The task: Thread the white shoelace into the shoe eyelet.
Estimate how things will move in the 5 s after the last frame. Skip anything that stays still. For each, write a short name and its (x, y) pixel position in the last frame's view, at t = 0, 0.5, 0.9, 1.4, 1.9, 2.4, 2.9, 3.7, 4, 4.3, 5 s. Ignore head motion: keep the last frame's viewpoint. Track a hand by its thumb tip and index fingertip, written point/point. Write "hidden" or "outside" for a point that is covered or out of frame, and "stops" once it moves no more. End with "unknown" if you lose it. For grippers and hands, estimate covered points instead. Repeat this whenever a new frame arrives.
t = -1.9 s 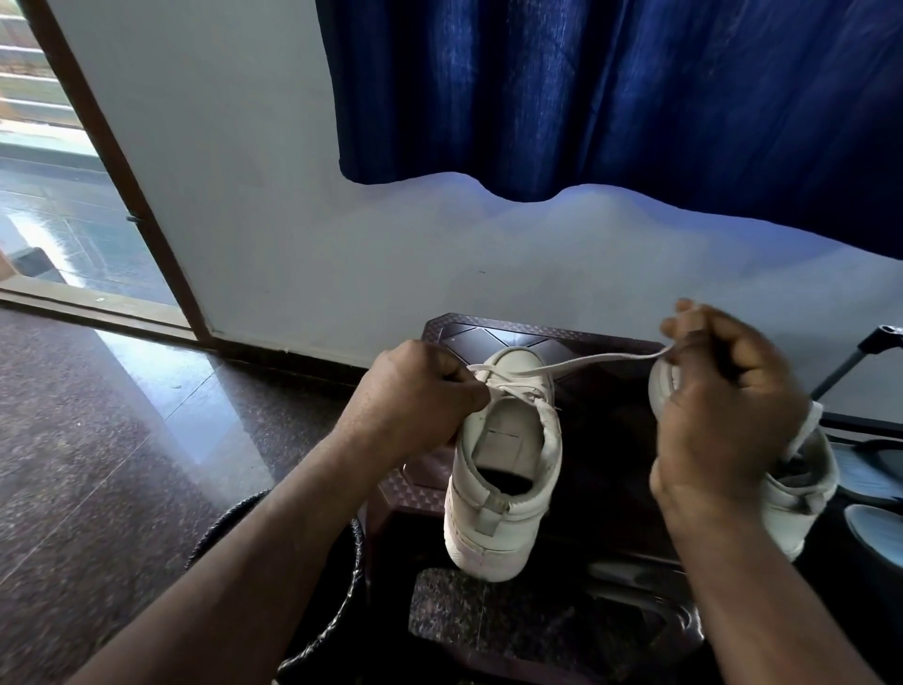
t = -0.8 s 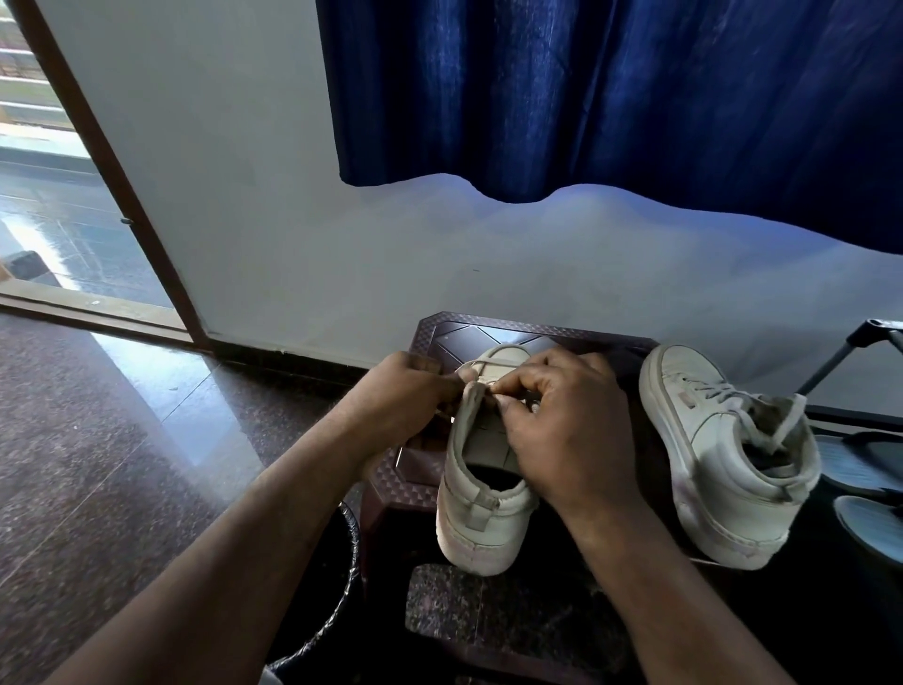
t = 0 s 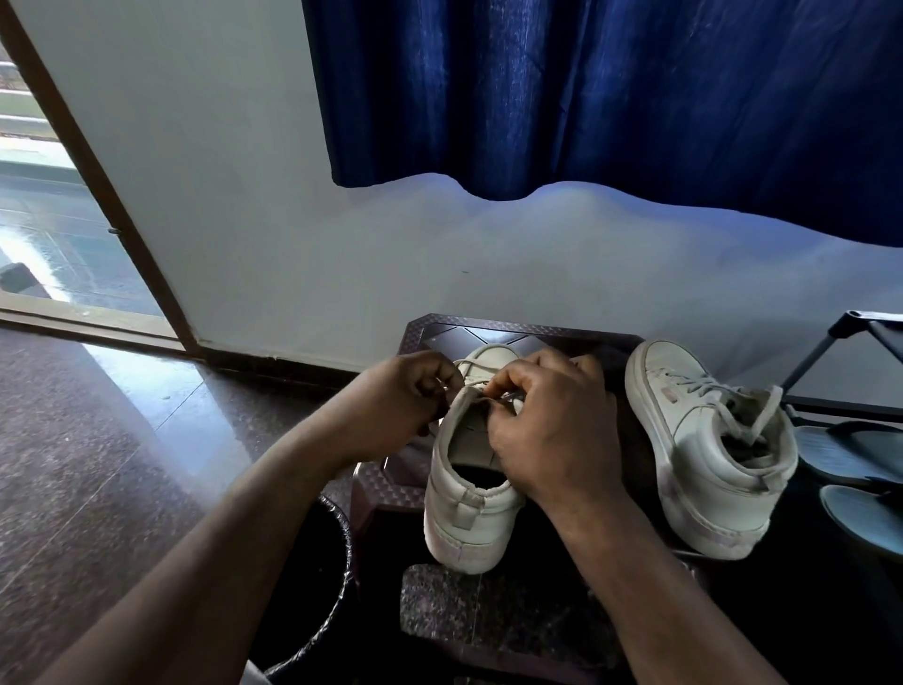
white shoelace: (476, 381) (474, 384) (489, 386) (486, 388) (491, 386) (498, 390) (486, 389) (485, 387) (486, 389) (488, 389) (481, 390)
left hand: (440, 410)/(460, 403) (381, 402)/(393, 411) (443, 397)/(461, 391) (396, 417)/(387, 421) (419, 403)/(442, 410) (433, 404)/(449, 406) (412, 427)/(406, 434) (443, 414)/(444, 415) (434, 419)/(425, 419) (445, 409)/(437, 412) (457, 402)/(440, 425)
right hand: (489, 400)/(490, 392) (506, 377)/(505, 376) (524, 384)/(510, 388) (544, 370)/(530, 368) (581, 346)/(565, 346) (545, 353)/(531, 359) (532, 357)/(523, 376) (524, 367)/(537, 349) (519, 378)/(529, 360) (521, 373)/(526, 358) (506, 380)/(507, 372)

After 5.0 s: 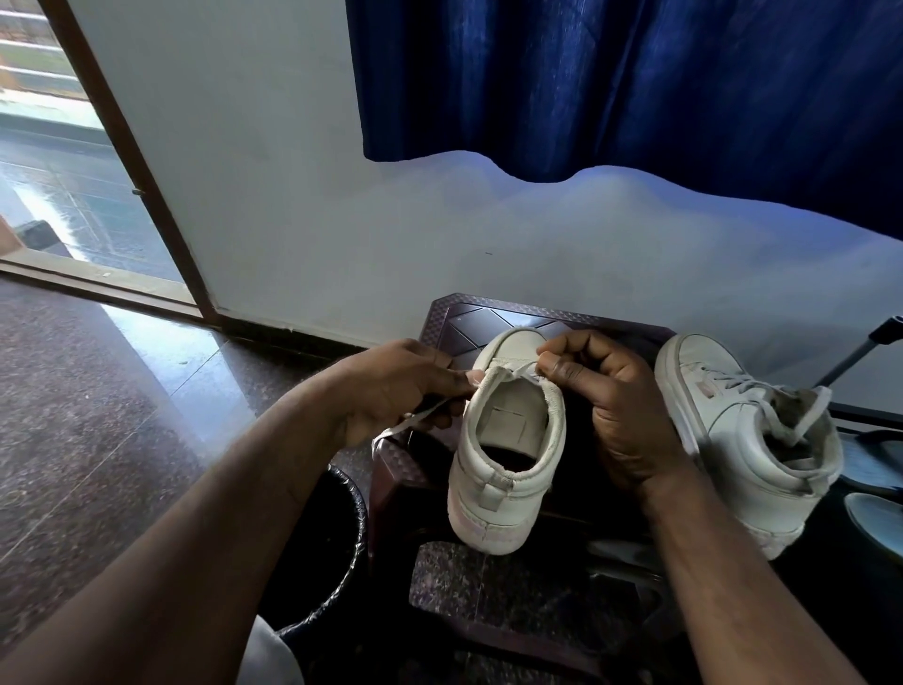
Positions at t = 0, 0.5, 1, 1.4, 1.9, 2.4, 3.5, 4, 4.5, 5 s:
white shoelace: (514, 371) (512, 373) (495, 367) (488, 372) (494, 370) (510, 372) (511, 372) (516, 372) (507, 366) (505, 367)
left hand: (489, 383)/(467, 405) (480, 368)/(473, 395) (476, 365)/(474, 363) (494, 358)/(482, 366) (486, 375)/(484, 370) (477, 372)/(474, 365) (479, 375)/(485, 385) (477, 382)/(490, 385) (489, 375)/(500, 375) (485, 389)/(488, 384)
right hand: (540, 363)/(544, 354) (550, 348)/(545, 353) (508, 385)/(515, 382) (513, 379)/(515, 379) (513, 379)/(512, 377) (526, 383)/(534, 370) (551, 389)/(540, 379) (552, 388)/(544, 377) (505, 379)/(511, 389) (520, 377)/(535, 384)

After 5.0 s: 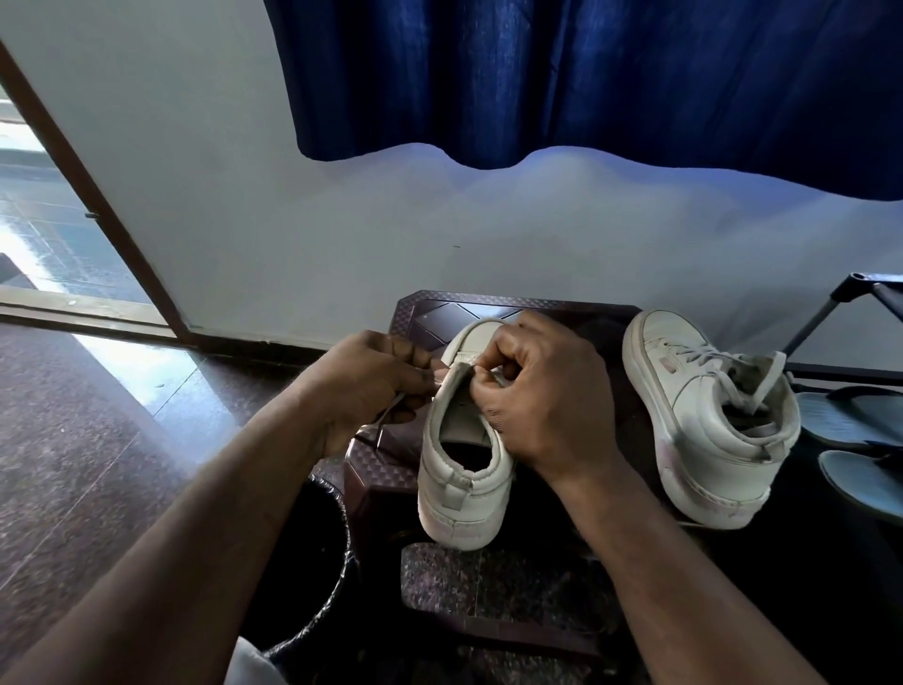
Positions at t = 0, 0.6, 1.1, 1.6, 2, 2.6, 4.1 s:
left hand: (447, 386)/(450, 381) (436, 396)/(425, 401) (448, 378)/(447, 377) (436, 375)/(457, 364) (441, 369)/(443, 378) (444, 370)/(447, 379) (446, 375)/(437, 400)
right hand: (480, 371)/(494, 376) (511, 359)/(518, 368) (493, 369)/(486, 368) (490, 360)/(491, 374) (464, 390)/(482, 379) (503, 374)/(485, 361) (506, 371)/(502, 369)

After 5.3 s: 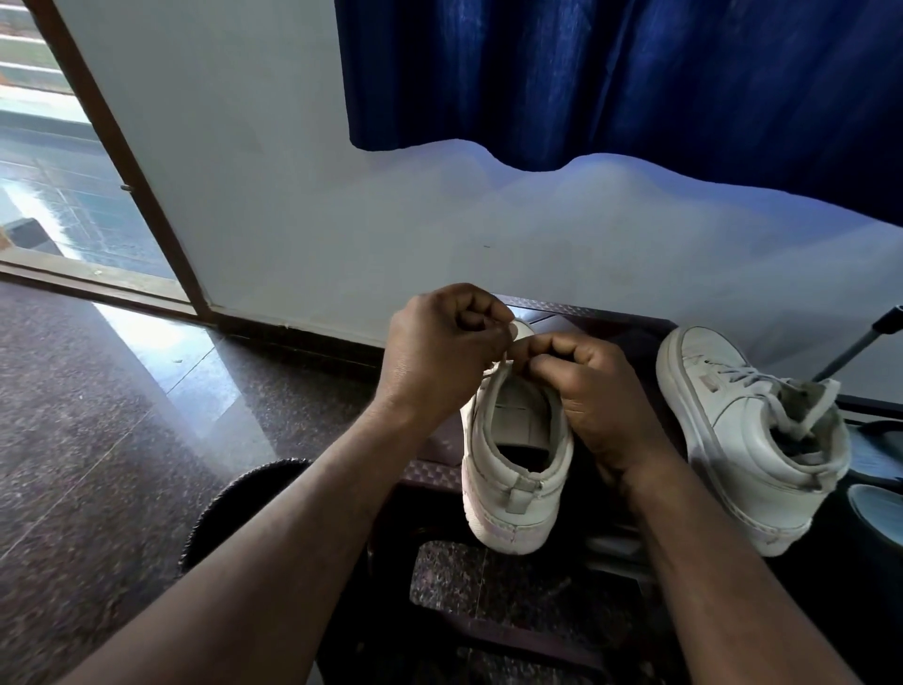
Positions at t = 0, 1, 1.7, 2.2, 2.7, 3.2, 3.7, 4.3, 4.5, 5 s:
white shoelace: (504, 360) (551, 331) (536, 359) (543, 342) (536, 349) (541, 351) (506, 337) (528, 345) (523, 345) (538, 358)
left hand: (505, 334)/(507, 325) (537, 345)/(536, 364) (539, 339)/(540, 358) (474, 327)/(474, 344) (449, 327)/(449, 335) (545, 324)/(550, 332) (426, 310)/(421, 324) (505, 312)/(499, 340) (500, 307)/(499, 329) (540, 325)/(532, 354)
right hand: (521, 362)/(505, 360) (600, 308)/(604, 302) (568, 323)/(553, 348) (678, 294)/(671, 315) (702, 297)/(688, 308) (573, 334)/(551, 350) (620, 319)/(611, 332) (565, 333)/(562, 356) (559, 335)/(562, 357) (548, 346)/(557, 361)

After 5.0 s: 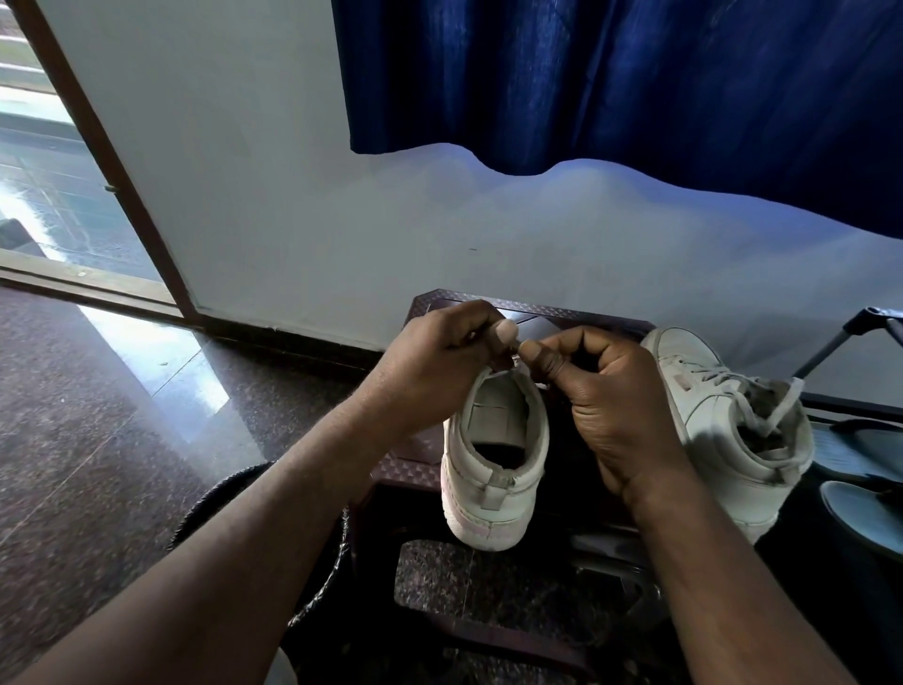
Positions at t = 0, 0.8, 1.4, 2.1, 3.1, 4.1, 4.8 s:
white sneaker: (495, 438) (485, 433) (480, 424) stops
white shoelace: (514, 357) (512, 360) (513, 366) (503, 362) (543, 362) (560, 363) (545, 363)
left hand: (515, 326)/(508, 354) (504, 341)/(506, 348) (494, 371)/(507, 356) (490, 368)/(500, 342) (502, 360)/(504, 351) (499, 359)/(507, 340) (493, 357)/(503, 342)
right hand: (522, 346)/(532, 361) (520, 365)/(525, 381) (527, 379)/(521, 375) (515, 385)/(511, 372) (530, 351)/(527, 393) (516, 358)/(514, 385) (568, 343)/(565, 361)

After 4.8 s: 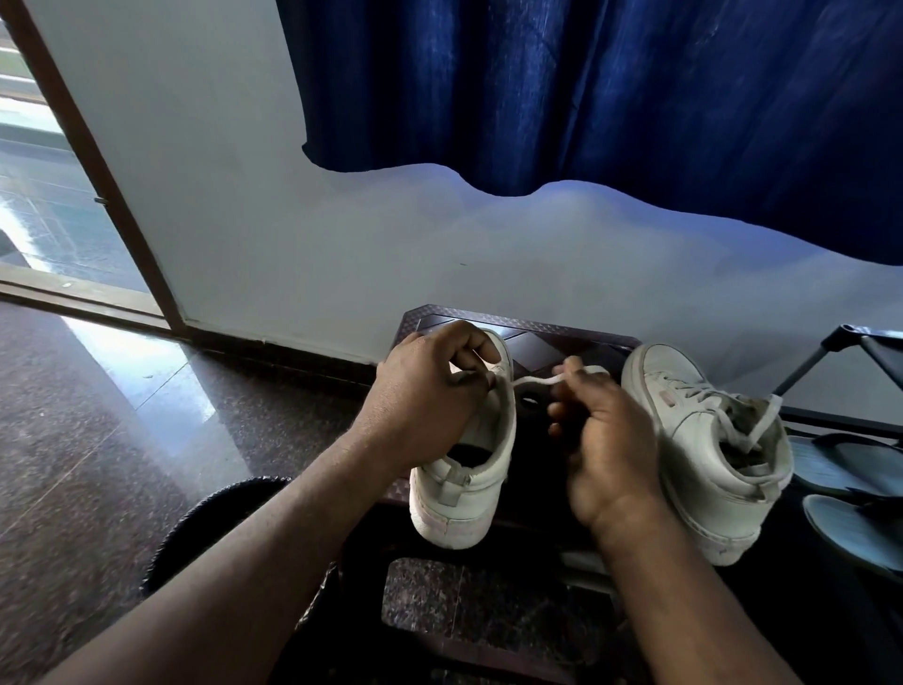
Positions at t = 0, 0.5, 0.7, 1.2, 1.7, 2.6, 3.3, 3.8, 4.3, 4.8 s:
white sneaker: (466, 441) (464, 439) (464, 439) (464, 439) (463, 439) (464, 438) (484, 440) stops
white shoelace: (533, 380) (536, 378) (533, 380) (532, 380) (531, 380) (523, 381) (522, 380) (527, 379) (561, 336) (569, 339)
left hand: (482, 374)/(491, 360) (474, 342)/(465, 338) (463, 346)/(462, 339) (458, 357)/(458, 328) (446, 341)/(453, 338) (464, 356)/(470, 353) (487, 362)/(451, 395) (479, 347)/(455, 370) (552, 349)/(562, 347) (550, 342)/(552, 338)
right hand: (555, 361)/(552, 379) (506, 380)/(506, 393) (507, 385)/(505, 390) (506, 386)/(504, 390) (506, 384)/(505, 389) (525, 366)/(514, 400) (542, 370)/(543, 391) (570, 355)/(562, 358) (573, 324)/(565, 333) (592, 324)/(581, 344)

